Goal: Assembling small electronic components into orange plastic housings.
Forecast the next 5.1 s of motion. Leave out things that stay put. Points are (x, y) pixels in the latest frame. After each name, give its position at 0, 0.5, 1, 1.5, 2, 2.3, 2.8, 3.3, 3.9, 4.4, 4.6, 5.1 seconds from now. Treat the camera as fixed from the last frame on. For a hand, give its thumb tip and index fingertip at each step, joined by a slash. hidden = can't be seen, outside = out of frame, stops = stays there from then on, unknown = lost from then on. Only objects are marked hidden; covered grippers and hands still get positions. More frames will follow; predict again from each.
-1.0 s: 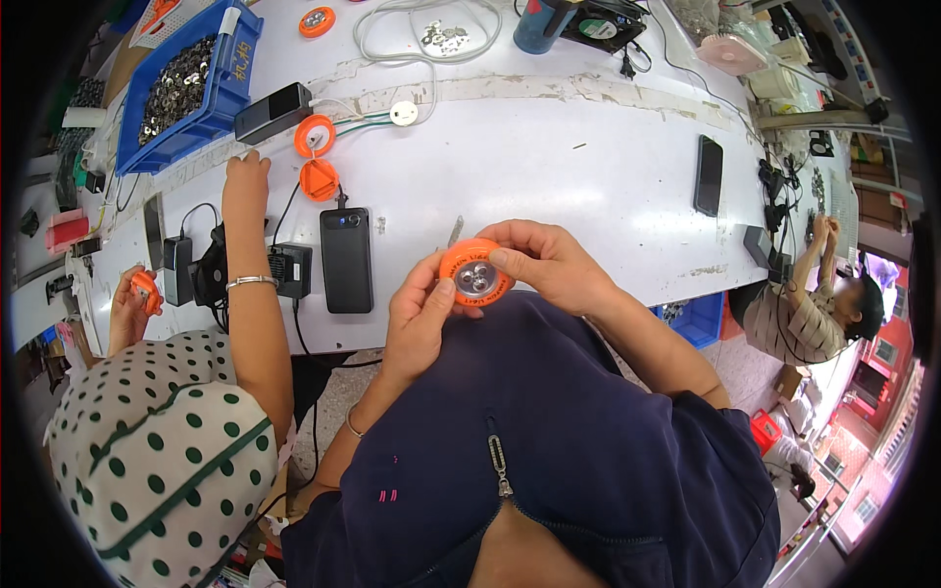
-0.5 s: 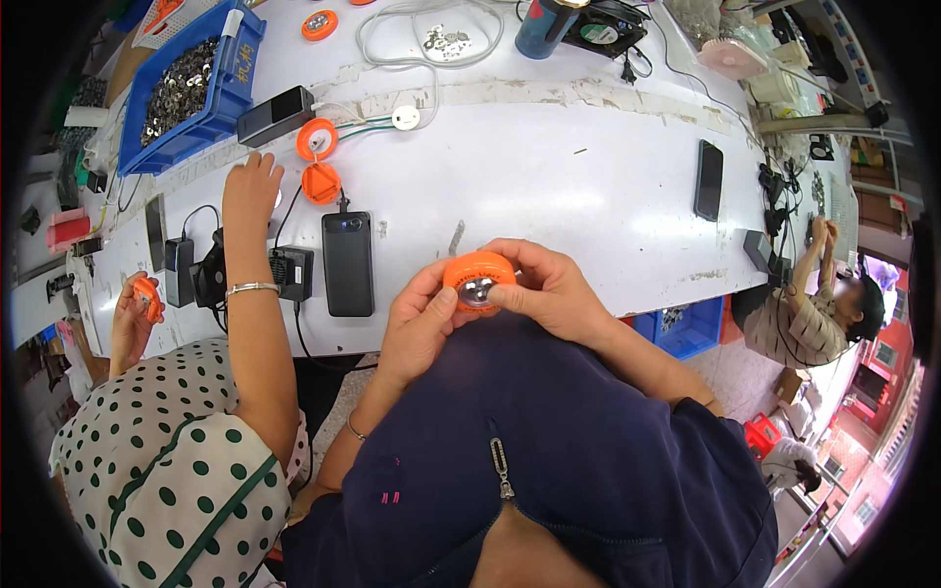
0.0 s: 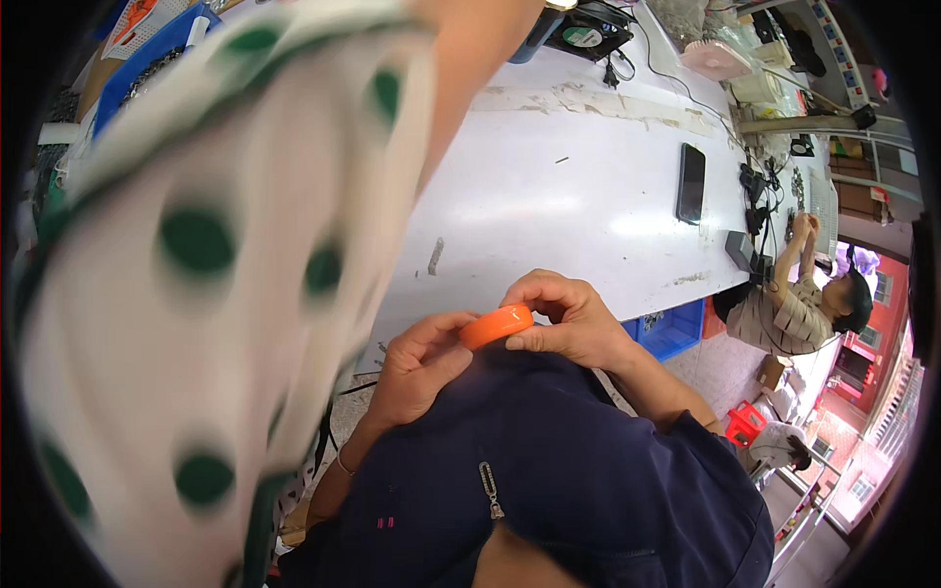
round orange plastic light housing: (496, 326) (478, 313) (482, 328) (470, 305) (467, 314) (465, 318) (447, 322) (450, 321) (456, 317) (455, 326) (456, 333) (454, 338)
left hand: (468, 357)/(477, 318) (448, 330)/(454, 291) (451, 314)/(467, 300) (430, 288)/(456, 279) (425, 298)/(447, 288) (423, 305)/(444, 292) (402, 307)/(430, 288) (407, 300)/(437, 290) (410, 303)/(450, 251) (401, 305)/(445, 273) (405, 309)/(445, 285) (417, 321)/(433, 292)
right hand: (514, 344)/(504, 308) (498, 342)/(498, 304) (499, 333)/(488, 305) (471, 311)/(464, 290) (464, 316)/(461, 297) (462, 324)/(459, 303) (475, 341)/(456, 306) (469, 331)/(452, 311) (493, 342)/(480, 326) (485, 345)/(478, 322) (487, 347)/(477, 330) (469, 362)/(454, 330)

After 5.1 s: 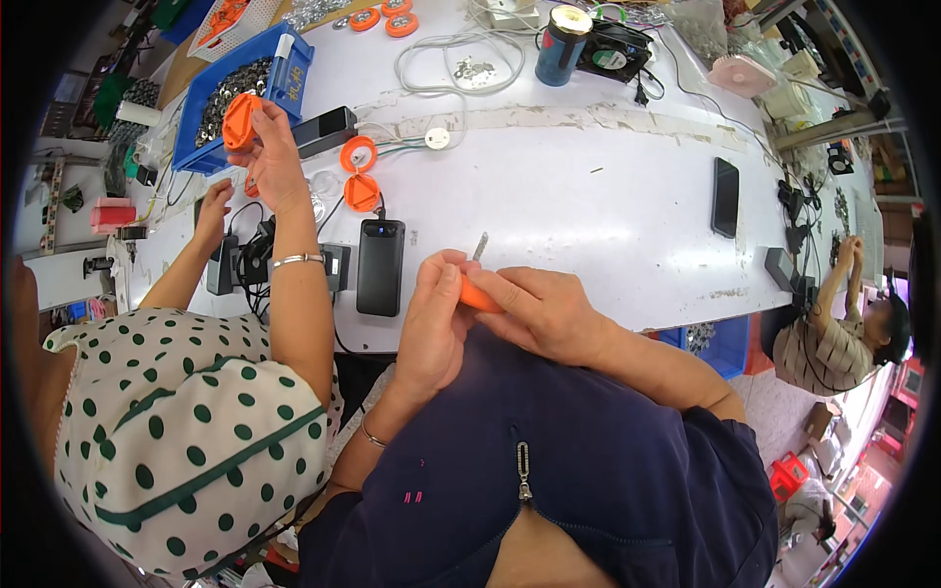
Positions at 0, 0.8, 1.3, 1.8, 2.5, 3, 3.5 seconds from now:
round orange plastic light housing: (478, 293) (481, 284) (481, 272) (447, 284) (433, 299) (454, 275) (450, 264)
left hand: (447, 274)/(465, 255) (465, 291)/(469, 261) (435, 264)/(476, 228) (399, 256)/(434, 250) (383, 253)/(421, 262) (408, 238)/(449, 228) (405, 233)/(463, 221)
right hand: (490, 320)/(475, 279) (495, 303)/(486, 261) (501, 297)/(494, 277) (484, 326)/(463, 325) (457, 340)/(451, 296) (475, 311)/(466, 235) (482, 310)/(462, 272)

